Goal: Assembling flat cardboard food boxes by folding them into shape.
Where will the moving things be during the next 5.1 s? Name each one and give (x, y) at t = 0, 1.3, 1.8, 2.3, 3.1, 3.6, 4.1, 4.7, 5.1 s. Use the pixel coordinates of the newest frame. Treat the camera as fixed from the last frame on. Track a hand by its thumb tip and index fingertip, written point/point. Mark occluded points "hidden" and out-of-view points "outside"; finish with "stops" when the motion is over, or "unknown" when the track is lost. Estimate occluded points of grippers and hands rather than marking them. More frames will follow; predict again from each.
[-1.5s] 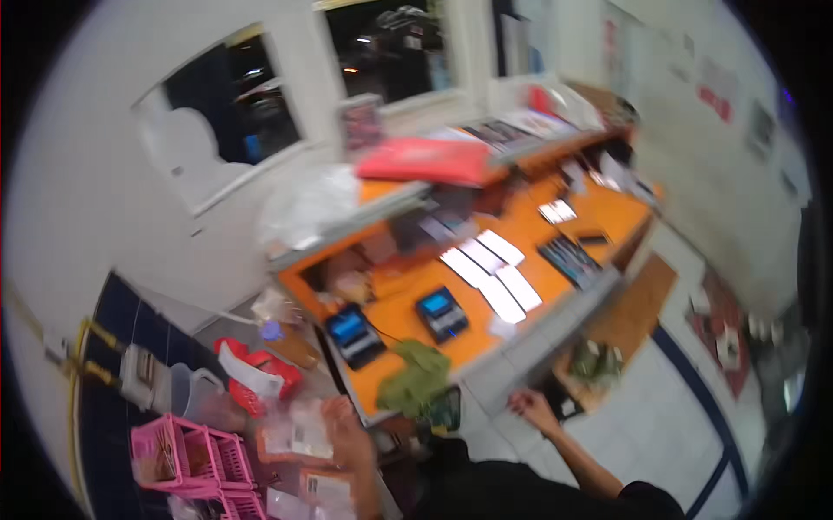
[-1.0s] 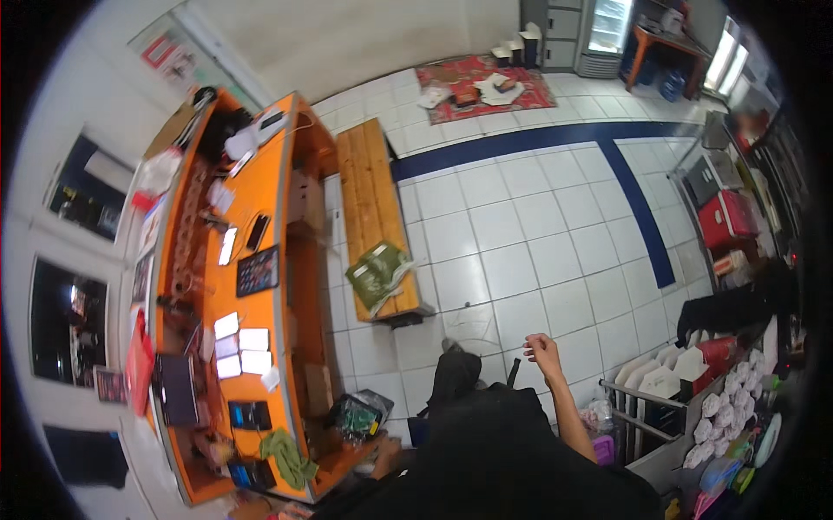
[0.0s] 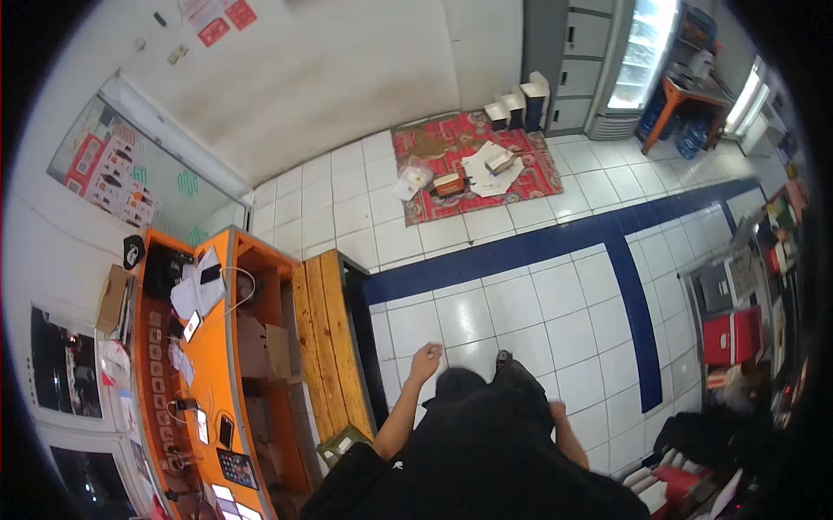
left hand: (438, 349)/(439, 345) (302, 235)/(300, 239) (285, 136)/(287, 139) (359, 81)/(359, 84) (447, 81)/(447, 83) (460, 127)/(461, 129) (450, 159)/(449, 161) (460, 162)/(458, 164) (469, 162)/(468, 164)
right hand: (540, 406)/(540, 409) (375, 144)/(380, 150) (362, 165)/(363, 168) (375, 134)/(375, 138) (375, 103)/(374, 105) (400, 139)/(399, 141) (401, 172)/(399, 175) (400, 177)/(399, 178) (410, 179)/(409, 180)

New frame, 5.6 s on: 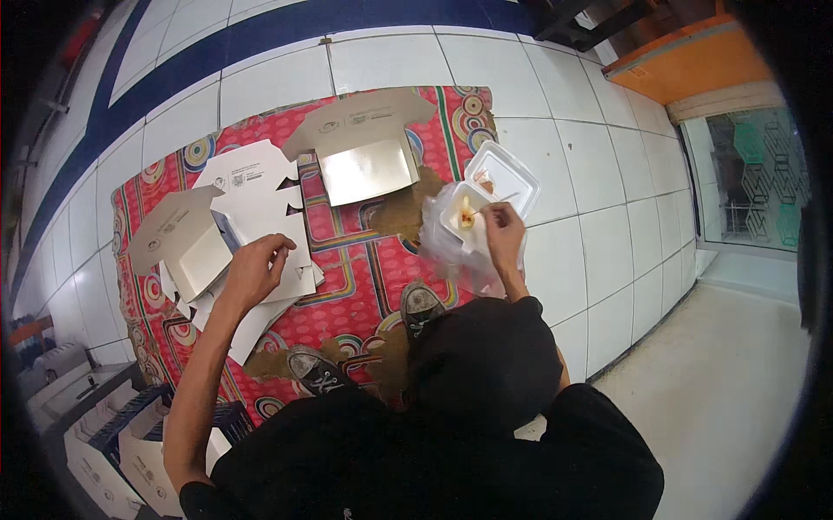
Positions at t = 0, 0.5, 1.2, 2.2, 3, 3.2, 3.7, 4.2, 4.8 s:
wooden skewer: (496, 204) (490, 212) (488, 207) (543, 204) (678, 354) (664, 371) (657, 343) hidden hidden
piece of yellow food: (466, 214) (466, 214) (461, 217) (527, 186) hidden hidden hidden hidden hidden
left hand: (282, 252)/(288, 248) (286, 253)/(291, 250) (289, 256)/(294, 253) (289, 259)/(293, 258) (303, 263)/(308, 259) (305, 264)/(311, 261) (300, 266)/(305, 265) (281, 251)/(286, 246) (189, 254)/(183, 273)
right hand: (484, 209)/(486, 210) (483, 218)/(485, 216) (480, 213)/(483, 212) (555, 202)/(550, 200) (689, 407)/(671, 397) (673, 430)/(671, 418) (667, 372)/(643, 363) (492, 219)/(498, 212) (351, 223)/(351, 217)

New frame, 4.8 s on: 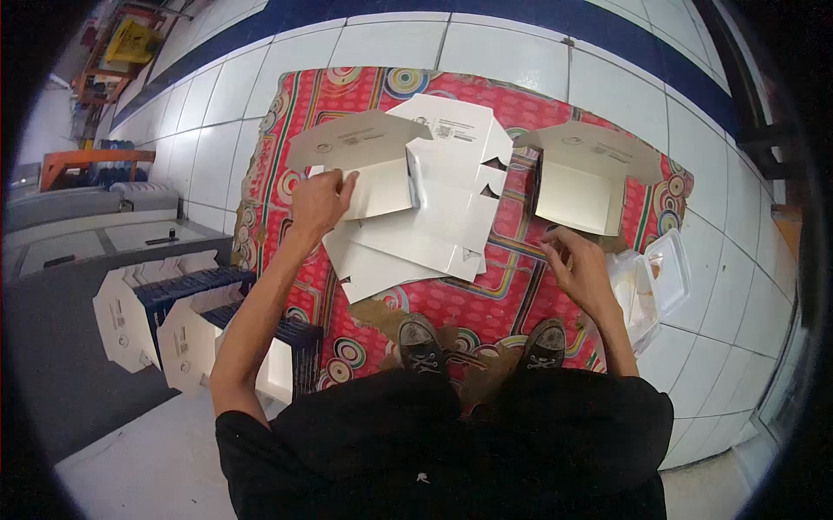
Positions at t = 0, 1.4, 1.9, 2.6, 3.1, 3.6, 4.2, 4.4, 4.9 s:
single folded cardboard box: (370, 169) (490, 232) (500, 223) (501, 234) (566, 181) (589, 147) (363, 252) (402, 214) (393, 197)
stack of nested blue boxes: (289, 361) (289, 361) (289, 361) (277, 345) (301, 260) (409, 195) (417, 176) (417, 176) (441, 224)
left hand: (358, 178)/(340, 192) (441, 209)/(436, 221) (377, 199)/(378, 204) (287, 380)/(288, 378) (280, 297)/(280, 291) (345, 205)/(336, 189) (324, 214)/(321, 199) (351, 188)/(351, 188) (334, 169)/(328, 165)
right hand: (548, 247)/(550, 241) (528, 244)/(534, 223) (539, 241)/(547, 221) (537, 247)/(557, 230) (603, 215)/(593, 201) (635, 195)/(631, 170) (469, 285)/(487, 189) (480, 282)/(482, 237) (447, 253)/(449, 239)

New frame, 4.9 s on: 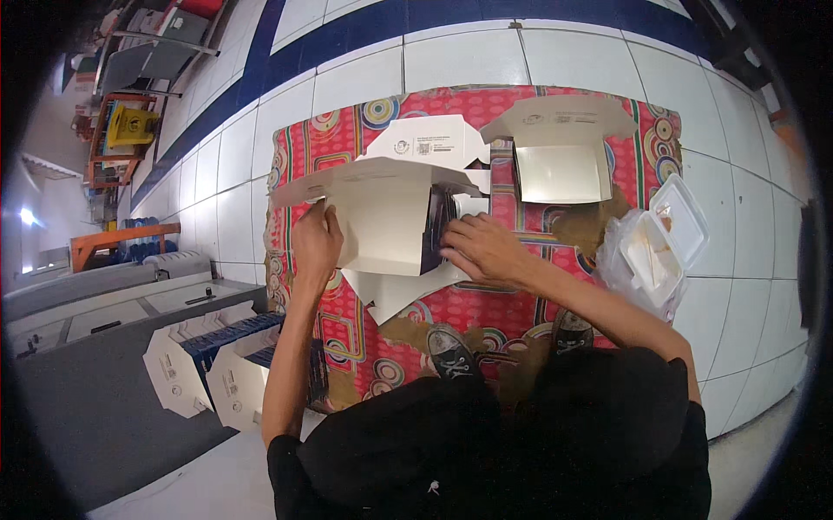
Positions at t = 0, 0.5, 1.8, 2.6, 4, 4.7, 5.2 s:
single folded cardboard box: (380, 218) (372, 222) (383, 205) (387, 207) (426, 231) (431, 238) (433, 240)
stack of nested blue boxes: (423, 231) (411, 234) (427, 228) (430, 226) (419, 283) (433, 287) (437, 292)
left hand: (333, 207)/(328, 205) (422, 231)/(407, 237) (419, 250)/(406, 256) (420, 250)/(411, 256) (423, 218)/(420, 204) (387, 268)/(396, 252) (385, 263)/(394, 245)
right hand: (447, 258)/(447, 245) (429, 267)/(436, 254) (446, 248)/(431, 240) (445, 261)/(431, 247) (493, 230)/(487, 208) (464, 232)/(469, 215) (468, 243)/(478, 220)

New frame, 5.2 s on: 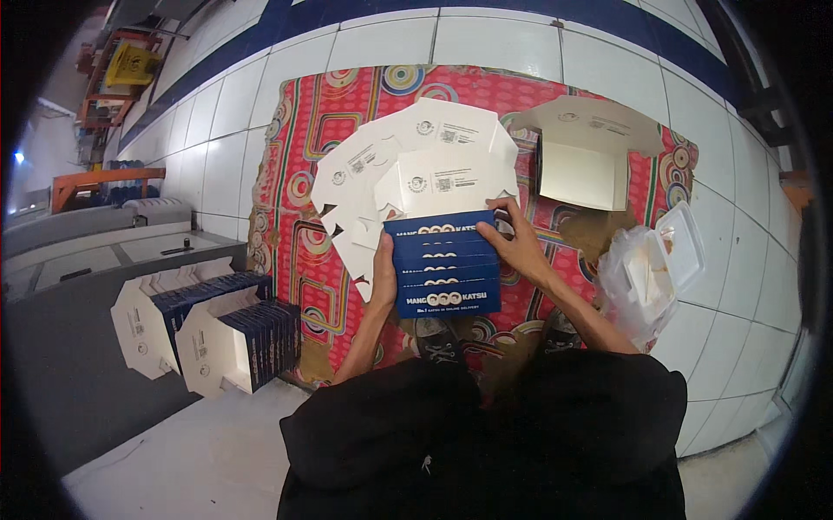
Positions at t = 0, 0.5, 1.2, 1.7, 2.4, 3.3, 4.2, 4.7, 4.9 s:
single folded cardboard box: (439, 217) (437, 203) (436, 199) (437, 201) (442, 188) (438, 191) (430, 185) stops
stack of nested blue boxes: (444, 273) (439, 261) (432, 256) (432, 250) (407, 223) (404, 230) (393, 219) (397, 229) (405, 232)
left hand: (384, 233)/(394, 216) (382, 223)/(400, 225) (400, 228)/(373, 206) (490, 290)/(477, 233) (445, 265)/(446, 245) (385, 225)/(356, 207) (435, 266)/(430, 256) (384, 221)/(373, 206) (374, 211)/(357, 188)
right hand: (477, 226)/(489, 204) (483, 237)/(508, 201) (486, 233)/(496, 201) (480, 220)/(483, 202) (464, 251)/(456, 218) (448, 255)/(445, 233) (445, 257)/(427, 244) (453, 256)/(434, 237) (457, 239)/(463, 200)

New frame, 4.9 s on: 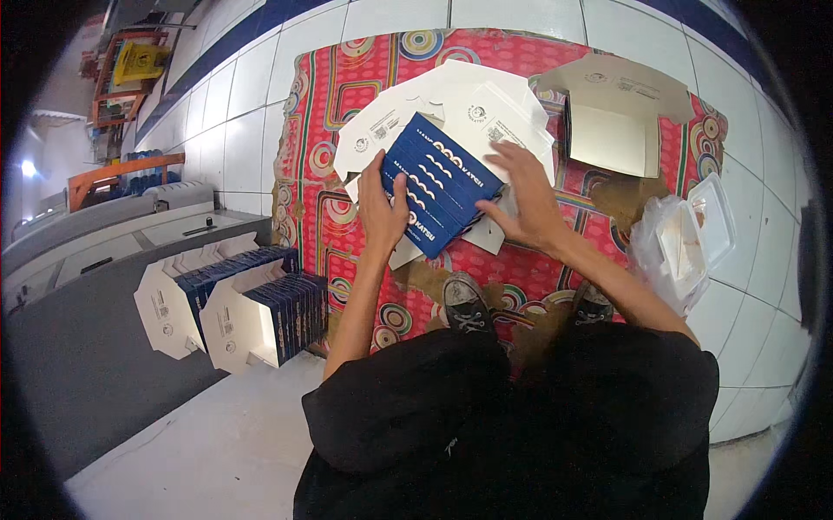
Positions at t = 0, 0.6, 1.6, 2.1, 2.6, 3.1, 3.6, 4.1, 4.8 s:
single folded cardboard box: (456, 149) (431, 194) (414, 277) (304, 333) (293, 336) (293, 336) (293, 336) (293, 336) hidden
stack of nested blue boxes: (431, 194) (442, 246) (402, 270) (333, 316) (326, 327) stops
short stack of folded boxes: (612, 122) (612, 122) (612, 122) (612, 122) (626, 130) (591, 131) (583, 136) (334, 241) (282, 344)
left hand: (399, 176)/(380, 154) (372, 265)/(390, 261) (380, 294)/(362, 285) (323, 349)/(320, 348) (339, 296)/(334, 290) (530, 180)/(516, 159) (536, 140)/(507, 109) (315, 281)/(334, 267) (292, 377)/(295, 377)
right hand: (486, 203)/(491, 163) (486, 246)/(495, 214) (501, 271)/(481, 257) (564, 189)/(559, 179) (615, 188)/(623, 168) (642, 182)/(651, 174) (637, 183)/(648, 160) (591, 188)/(579, 167) (561, 219)/(552, 211)

